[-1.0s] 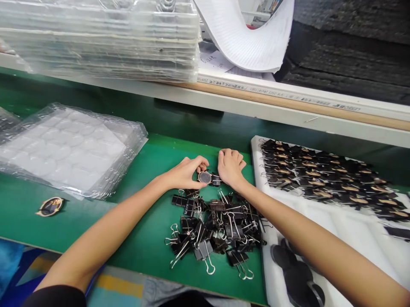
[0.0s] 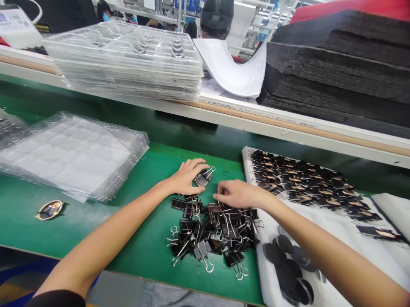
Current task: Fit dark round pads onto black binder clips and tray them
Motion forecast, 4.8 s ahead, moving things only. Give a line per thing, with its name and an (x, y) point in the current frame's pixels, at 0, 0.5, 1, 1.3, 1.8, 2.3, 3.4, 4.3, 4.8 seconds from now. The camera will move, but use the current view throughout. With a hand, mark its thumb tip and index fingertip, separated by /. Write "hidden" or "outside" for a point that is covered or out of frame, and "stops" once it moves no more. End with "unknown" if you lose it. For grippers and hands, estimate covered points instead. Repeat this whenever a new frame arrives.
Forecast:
watch case with dark round pad: (201, 180) (204, 182) (208, 180) (208, 177) (217, 177) (219, 180) (216, 173) (216, 176) (215, 177)
black binder clip: (219, 202) (221, 179) (222, 182) (220, 182) (222, 181) (222, 182) (224, 174) stops
left hand: (203, 188)/(208, 170) (202, 179)/(211, 170) (202, 176)/(206, 169) (199, 183)/(202, 169) (205, 182)/(207, 172) (207, 184)/(210, 173) (205, 175)/(200, 173) (205, 169)/(197, 176) (205, 172)/(199, 176)
right hand: (216, 191)/(220, 193) (223, 177)/(227, 182) (221, 156)/(219, 156) (220, 159)/(219, 157) (221, 161)/(221, 157) (222, 161)/(221, 159) (218, 175)/(214, 173) (218, 173)/(214, 175) (211, 178)/(210, 174)

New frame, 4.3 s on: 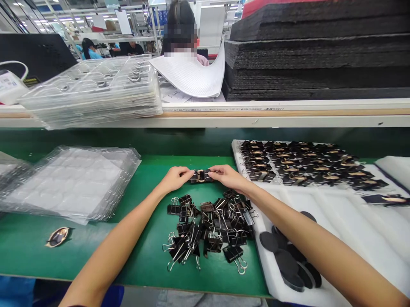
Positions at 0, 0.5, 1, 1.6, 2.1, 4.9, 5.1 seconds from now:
watch case with dark round pad: (201, 177) (199, 178) outside (405, 203) outside hidden hidden
black binder clip: (193, 177) (193, 178) outside (389, 203) (409, 208) hidden hidden
black binder clip: (208, 177) (207, 176) outside outside outside hidden hidden
gold watch case: (58, 236) (58, 236) hidden hidden hidden (187, 182) (188, 183)
dark round pad: hidden hidden hidden hidden hidden (301, 225) (266, 194)
left hand: (194, 171)/(189, 180) (193, 175)/(191, 180) (190, 166)/(189, 169) (187, 165)/(189, 170) (189, 165)/(186, 168) (194, 187)/(185, 180) (194, 187)/(186, 180)
right hand: (207, 173)/(205, 176) (201, 179)/(201, 175) outside outside/(402, 203) (305, 205)/(291, 197) (298, 228)/(292, 216) (263, 196)/(259, 187)

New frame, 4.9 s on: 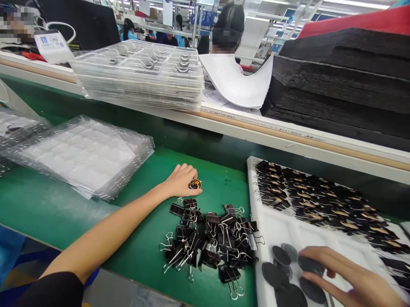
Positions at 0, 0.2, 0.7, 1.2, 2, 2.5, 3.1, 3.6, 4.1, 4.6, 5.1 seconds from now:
gold watch case: (195, 184) (195, 185) (195, 183) (195, 184) (196, 182) (198, 184) (205, 188) (206, 191) stops
dark round pad: (310, 265) (281, 223) (202, 180) (196, 184) (196, 181) (198, 183) (205, 187) (207, 190) stops
left hand: (201, 191)/(194, 181) (201, 191)/(194, 182) (201, 191)/(195, 182) (201, 191)/(202, 175) (200, 189)/(201, 179) (198, 190)/(201, 179) (205, 194)/(205, 177) (206, 197)/(209, 187) (210, 200)/(208, 190) stops
right hand: (307, 268)/(300, 253) (277, 224)/(275, 212) (201, 181)/(203, 176) (196, 183)/(201, 177) (222, 190)/(228, 198) (217, 167)/(216, 165) (222, 170)/(222, 166) (222, 170)/(222, 167) stops

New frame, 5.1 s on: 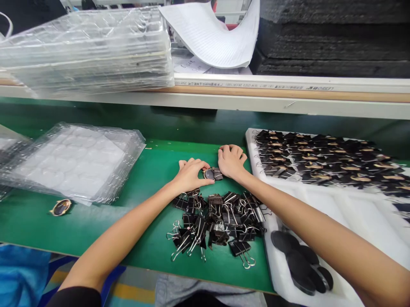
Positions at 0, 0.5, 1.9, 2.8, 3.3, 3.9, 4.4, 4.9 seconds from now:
gold watch case: (209, 175) (200, 172) hidden (198, 169) stops
dark round pad: (209, 174) (200, 171) hidden (198, 168) stops
black binder clip: (217, 174) (205, 165) hidden (189, 165) stops
black binder clip: hidden hidden (226, 162) (212, 165) (214, 172) (218, 172) (213, 174) (212, 172)
left hand: (214, 181)/(209, 172) (203, 180)/(207, 162) (201, 175)/(210, 171) (192, 173)/(191, 165) stops
right hand: (220, 150)/(219, 150) (215, 196)/(214, 197) (230, 159)/(230, 162) (223, 156)/(215, 156) (201, 154)/(200, 142) (210, 147)/(218, 158) (207, 155)/(211, 158) (217, 148)/(216, 146)

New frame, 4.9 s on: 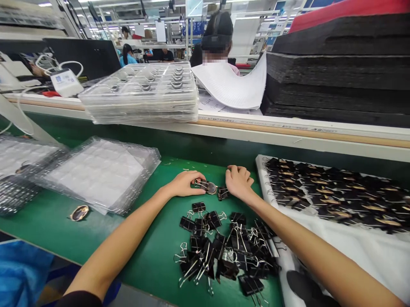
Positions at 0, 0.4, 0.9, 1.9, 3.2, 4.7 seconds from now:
gold watch case: (211, 188) (214, 191) (217, 190) (219, 190) (220, 193) outside
dark round pad: (211, 188) (214, 190) (217, 189) (219, 188) (219, 192) outside
black binder clip: (202, 183) (205, 187) (208, 187) (209, 185) (211, 190) outside
black binder clip: (223, 194) (225, 192) (226, 192) (226, 191) (228, 194) outside
left hand: (206, 192)/(206, 182) (207, 194)/(206, 184) (211, 195)/(210, 185) (215, 191)/(211, 187) (215, 196)/(214, 190) (215, 176)/(216, 177)
right hand: (229, 170)/(228, 169) (235, 176)/(236, 166) (236, 177)/(237, 168) (237, 164)/(233, 168) (224, 199)/(226, 201) outside

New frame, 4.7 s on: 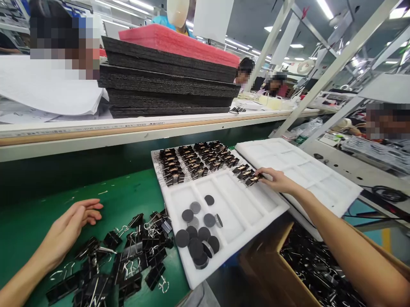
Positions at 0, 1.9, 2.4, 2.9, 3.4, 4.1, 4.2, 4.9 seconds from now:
gold watch case: hidden hidden outside (45, 263) (114, 206) stops
gold watch case: hidden hidden outside outside (13, 270) stops

